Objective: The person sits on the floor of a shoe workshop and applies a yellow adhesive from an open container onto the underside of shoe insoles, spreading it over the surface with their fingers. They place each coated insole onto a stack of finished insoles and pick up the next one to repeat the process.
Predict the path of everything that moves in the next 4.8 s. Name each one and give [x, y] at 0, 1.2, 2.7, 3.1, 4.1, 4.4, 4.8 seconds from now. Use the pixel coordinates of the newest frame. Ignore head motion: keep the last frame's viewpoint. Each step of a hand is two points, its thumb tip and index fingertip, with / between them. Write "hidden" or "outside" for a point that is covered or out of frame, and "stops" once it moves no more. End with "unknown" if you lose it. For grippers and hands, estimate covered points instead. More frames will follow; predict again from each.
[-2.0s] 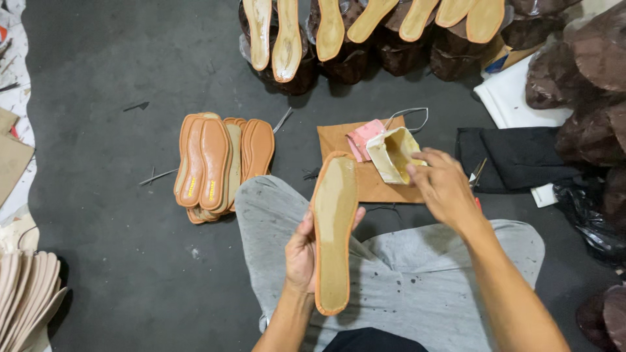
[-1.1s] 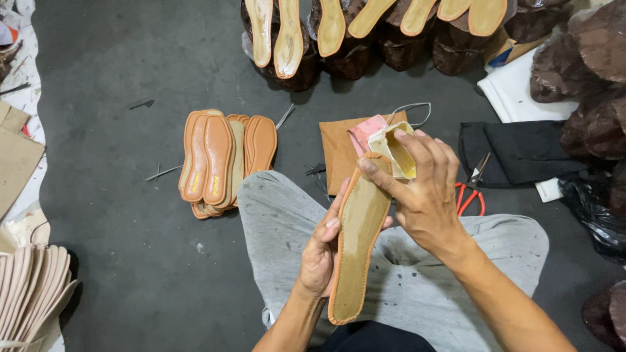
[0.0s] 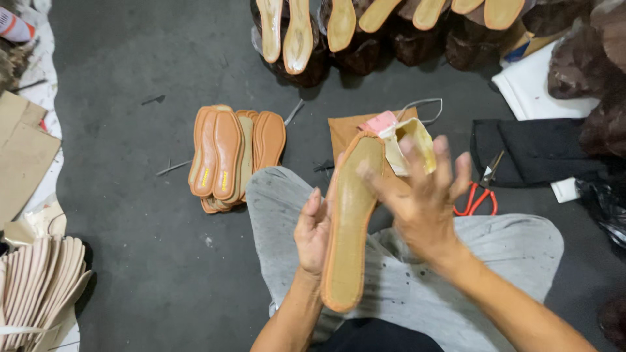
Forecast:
tan insole with orange edge: [350, 223] [475, 176] outside stops
tan insole with orange edge: [272, 142] [272, 142] [272, 142] [272, 142] [242, 174] [331, 194] [394, 191]
left hand: [311, 189]/[345, 153] [418, 222]/[427, 196] [452, 153]/[458, 132] [253, 160]/[250, 147] [207, 188]/[238, 143] [297, 198]/[321, 153] [344, 171]/[393, 144]
right hand: [391, 185]/[362, 169] [600, 180]/[617, 157] [495, 174]/[515, 154] [462, 179]/[476, 155] [409, 150]/[419, 148] [476, 156]/[456, 153] [404, 267]/[384, 202]

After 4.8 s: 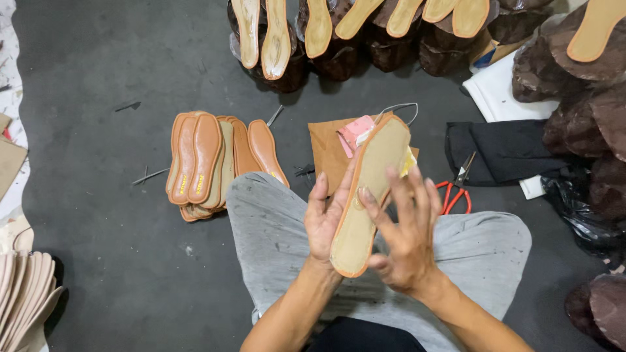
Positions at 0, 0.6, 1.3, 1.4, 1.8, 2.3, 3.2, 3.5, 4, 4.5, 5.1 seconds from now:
tan insole with orange edge: [370, 194] [375, 199] [378, 212] [377, 211] [358, 191] [349, 248] [341, 238] [323, 232] [323, 232] [350, 210] [356, 206]
left hand: [318, 176]/[365, 148] [316, 178]/[376, 157] [353, 203]/[387, 175] [355, 203]/[392, 178] [314, 179]/[345, 156] [333, 204]/[349, 168] [294, 190]/[348, 162] [298, 195]/[325, 177] [300, 208]/[325, 187] [304, 196]/[349, 170] [302, 189]/[358, 165]
right hand: [375, 267]/[357, 204] [376, 270]/[353, 214] [361, 294]/[339, 253] [359, 302]/[335, 265] [375, 240]/[418, 150] [395, 204]/[379, 166] [380, 225]/[338, 214] [389, 182]/[379, 162] [390, 157]/[399, 159] [365, 263]/[345, 201] [355, 268]/[334, 218]

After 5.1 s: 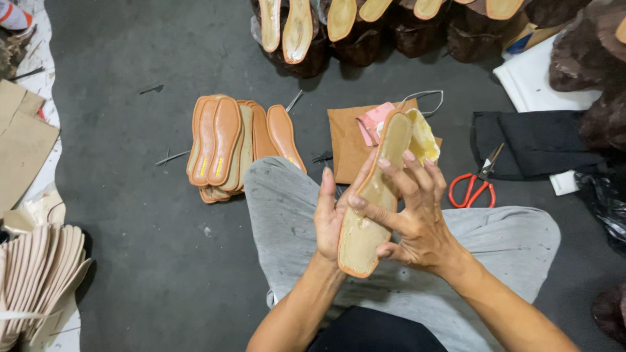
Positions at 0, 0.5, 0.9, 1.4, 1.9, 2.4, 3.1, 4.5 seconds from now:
tan insole with orange edge: [375, 194] [367, 194] [371, 209] [360, 175] [362, 229] [366, 235] [352, 219] [420, 241]
left hand: [322, 173]/[381, 150] [347, 185]/[373, 155] [358, 185]/[389, 177] [315, 173]/[343, 140] [336, 187]/[360, 150] [337, 188]/[365, 153] [304, 170]/[358, 152] [422, 187]/[437, 186]
right hand: [374, 253]/[353, 203] [361, 282]/[338, 242] [378, 294]/[354, 261] [367, 230]/[395, 153] [402, 182]/[378, 138] [391, 178]/[372, 142] [385, 217]/[338, 210] [451, 184]/[475, 178]

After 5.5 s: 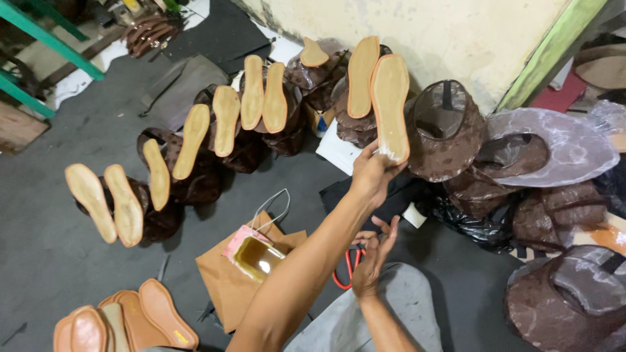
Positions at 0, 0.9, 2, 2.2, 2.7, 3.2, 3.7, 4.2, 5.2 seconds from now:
tan insole with orange edge: [390, 108] [394, 147] stops
tan insole with orange edge: [166, 314] [166, 314] [169, 307] [176, 308] [174, 342] outside outside outside outside
left hand: [390, 158]/[388, 138] [359, 220]/[345, 190] [163, 306]/[146, 300] [175, 312]/[151, 301] outside/[150, 337] outside/[141, 344] outside outside outside
right hand: [375, 238]/[394, 217] [361, 240]/[381, 216] [228, 303]/[237, 264] [237, 292]/[256, 276] [270, 304]/[254, 300] outside outside outside outside

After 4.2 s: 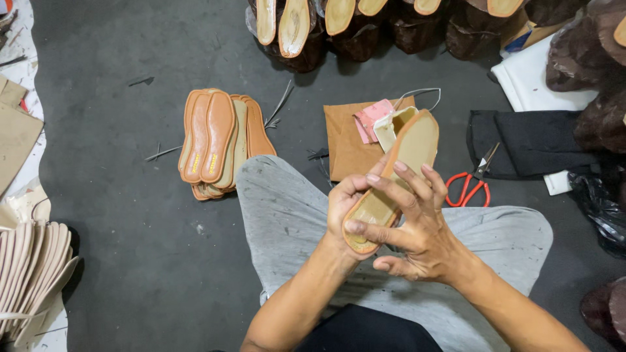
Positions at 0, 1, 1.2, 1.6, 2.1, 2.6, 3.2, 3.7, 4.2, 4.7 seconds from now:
tan insole with orange edge: [391, 183] [382, 207] [390, 216] [382, 216] [369, 194] [337, 201] [363, 184] [376, 197] [374, 198] [370, 203]
left hand: [367, 175]/[397, 150] [353, 191]/[367, 155] [364, 200]/[382, 153] [344, 183]/[389, 163] [316, 164]/[371, 142] [318, 182]/[339, 168] [328, 173]/[364, 154] [323, 168]/[384, 158] [351, 177]/[388, 160] [332, 170]/[365, 172]
right hand: [375, 266]/[350, 227] [419, 194]/[397, 149] [427, 176]/[396, 136] [408, 182]/[384, 154] [379, 213]/[348, 196] [404, 148]/[407, 137] [410, 214]/[376, 195] [373, 251]/[357, 196] [364, 272]/[343, 229] [395, 225]/[409, 146]

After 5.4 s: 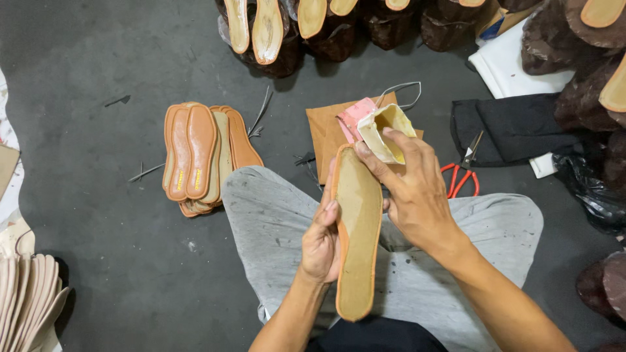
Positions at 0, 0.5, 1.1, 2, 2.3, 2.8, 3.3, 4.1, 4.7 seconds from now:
tan insole with orange edge: [357, 232] [350, 237] [336, 221] [397, 210] [482, 169] outside outside hidden hidden
tan insole with orange edge: [201, 152] [201, 152] [201, 152] [201, 152] [201, 152] hidden hidden [204, 146] [178, 133]
left hand: [333, 206]/[338, 160] [329, 200]/[357, 172] [286, 177]/[339, 152] [360, 202]/[389, 199] [424, 212]/[432, 186] outside outside [209, 158]/[201, 143] [190, 152]/[165, 135]
right hand: [388, 191]/[359, 149] [378, 197]/[352, 159] [367, 229]/[324, 223] [454, 173]/[460, 161] [554, 160]/[552, 141] [468, 162]/[474, 148] [455, 155]/[466, 139] [446, 166]/[461, 146] [412, 163]/[421, 135]

